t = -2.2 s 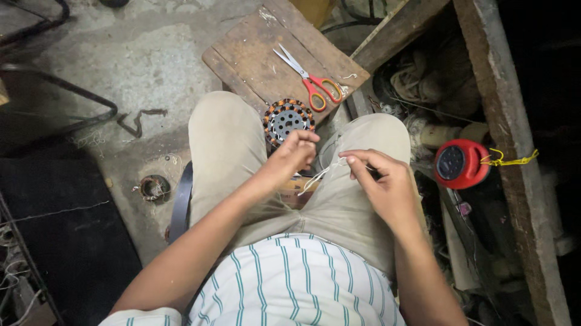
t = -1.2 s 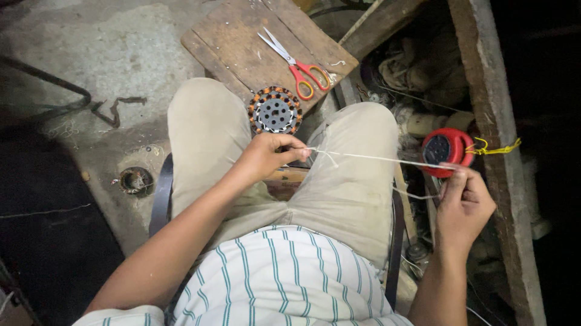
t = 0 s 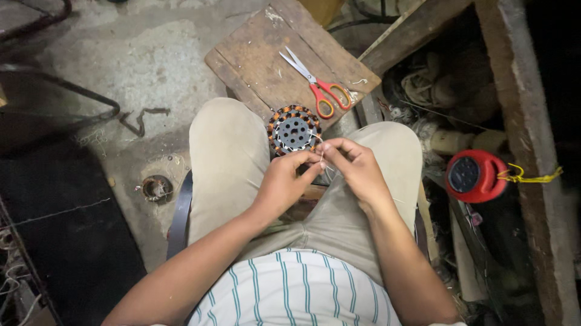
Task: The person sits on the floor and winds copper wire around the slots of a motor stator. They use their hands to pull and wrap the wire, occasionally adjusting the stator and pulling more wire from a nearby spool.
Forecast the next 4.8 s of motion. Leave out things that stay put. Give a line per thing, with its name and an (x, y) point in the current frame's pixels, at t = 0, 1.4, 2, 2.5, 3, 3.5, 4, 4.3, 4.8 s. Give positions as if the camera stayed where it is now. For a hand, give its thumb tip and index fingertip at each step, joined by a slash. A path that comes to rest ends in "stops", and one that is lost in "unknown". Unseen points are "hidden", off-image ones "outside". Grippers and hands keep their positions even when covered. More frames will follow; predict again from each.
white string piece: (322, 156) (368, 190) (365, 193) (360, 192) (357, 189) (441, 250) outside (493, 323) (496, 318)
left hand: (321, 167)/(321, 162) (302, 146)/(305, 150) (302, 149)/(305, 154) (303, 147)/(300, 145) (297, 137)/(297, 140) (314, 153)/(315, 156) (313, 153)/(313, 156) (311, 152)/(312, 154) (312, 142)/(316, 152)
right hand: (327, 147)/(320, 150) (328, 143)/(327, 136) (330, 142)/(331, 136) (331, 144)/(332, 136) (340, 150)/(342, 143) (527, 265)/(519, 262) outside (575, 299)/outside (579, 319)/outside

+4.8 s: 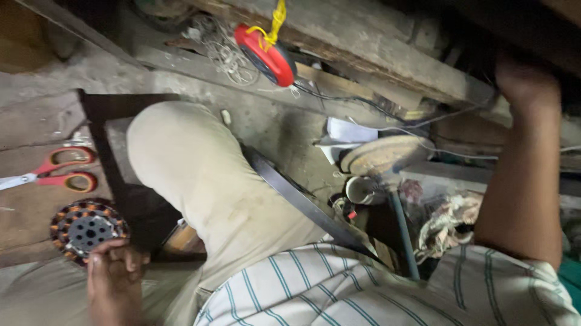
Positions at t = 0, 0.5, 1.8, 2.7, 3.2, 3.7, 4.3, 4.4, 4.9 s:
left hand: (95, 258)/(120, 247) (115, 255)/(122, 257) (104, 270)/(108, 275) (119, 281)/(131, 286) (100, 284)/(114, 291) (105, 288)/(115, 292) (56, 290)/(65, 286) (45, 286)/(53, 281) (71, 255)/(82, 251)
right hand: (498, 44)/(511, 25) (369, 158)/(367, 155) (344, 190)/(337, 187) (341, 182)/(332, 180) (351, 187)/(340, 180) (364, 183)/(358, 175) (271, 138)/(271, 131) (254, 118)/(254, 107) (221, 89)/(218, 80)

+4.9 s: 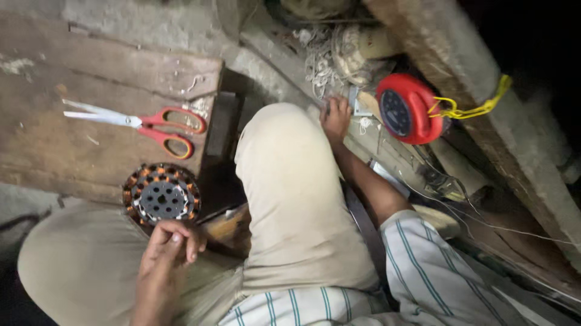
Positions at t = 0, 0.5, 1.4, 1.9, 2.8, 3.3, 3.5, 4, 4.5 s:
tangled off-white string piece: hidden hidden hidden hidden (339, 101) (197, 268) outside (154, 309) (144, 306)
left hand: (175, 236)/(185, 235) (177, 235)/(187, 236) (182, 234)/(191, 233) (184, 231)/(194, 232) (181, 233)/(192, 232) (108, 300)/(118, 274) outside/(75, 313) outside/(49, 310) outside
right hand: (323, 108)/(325, 98) (329, 99)/(330, 95) (346, 113)/(357, 96) (312, 85)/(314, 75) (348, 101)/(340, 95) (189, 244)/(170, 238) outside (146, 286)/(146, 267) (146, 265)/(145, 251)

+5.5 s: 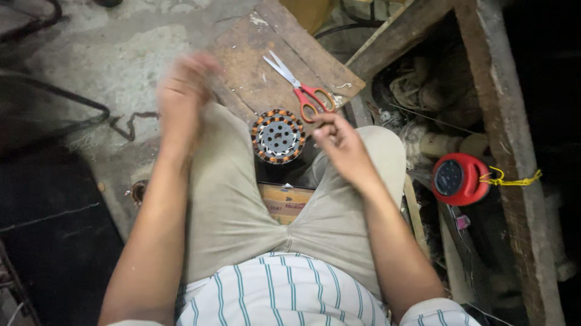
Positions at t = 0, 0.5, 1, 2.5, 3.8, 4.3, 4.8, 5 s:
tangled off-white string piece: (320, 134) (306, 149) (297, 174) (303, 117) (329, 100) (320, 85) (341, 92) (350, 93)
left hand: (198, 77)/(208, 75) (285, 150)/(296, 152) (259, 90)/(274, 96) (274, 96)/(274, 101) (258, 94)/(262, 103) (215, 67)/(223, 67) (233, 72)/(240, 79) (238, 74)/(239, 74)
right hand: (319, 134)/(317, 117) (313, 140)/(305, 146) (331, 166)/(327, 164) (326, 127)/(329, 93) (385, 97)/(379, 108) (426, 87)/(413, 103) (470, 93)/(457, 101) (474, 95)/(460, 106)

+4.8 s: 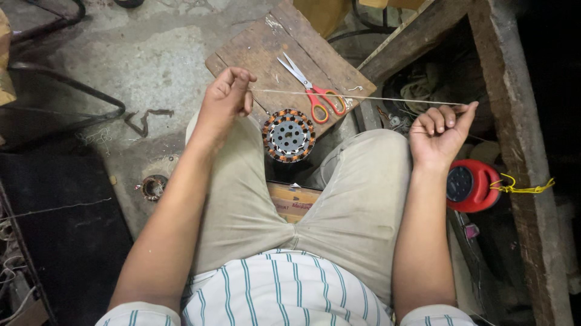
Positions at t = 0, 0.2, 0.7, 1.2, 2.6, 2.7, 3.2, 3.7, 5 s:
tangled off-white string piece: (350, 97) (358, 99) (349, 95) (343, 93) hidden hidden hidden (377, 138) hidden
left hand: (245, 72)/(251, 80) (249, 75)/(251, 75) (218, 61)/(224, 60) (212, 61)/(214, 59) (299, 137)/(298, 134) (311, 151)/(312, 146) (361, 172)/(360, 165) (361, 151)/(361, 147) (310, 127)/(309, 126)
right hand: (478, 104)/(465, 112) (483, 106)/(467, 117) (487, 108)/(471, 119) (478, 105)/(462, 120) (305, 275)/(310, 270) (318, 245)/(324, 237) (385, 118)/(381, 121) (382, 151)/(384, 148) (469, 122)/(453, 125)

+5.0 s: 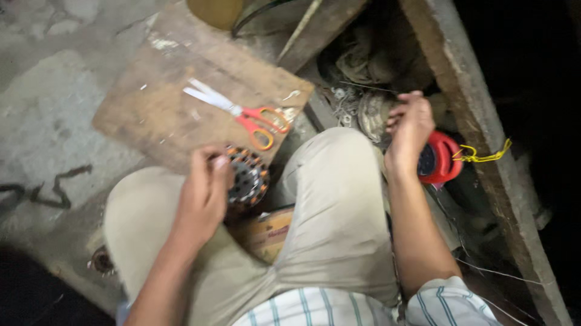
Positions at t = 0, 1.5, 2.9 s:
small white string bundle: hidden (346, 91) (305, 165)
left hand: (220, 161)/(222, 157) (212, 148)/(206, 148) (226, 174)/(239, 173)
right hand: (405, 97)/(390, 102) (350, 87)/(354, 88) (335, 168)/(332, 161)

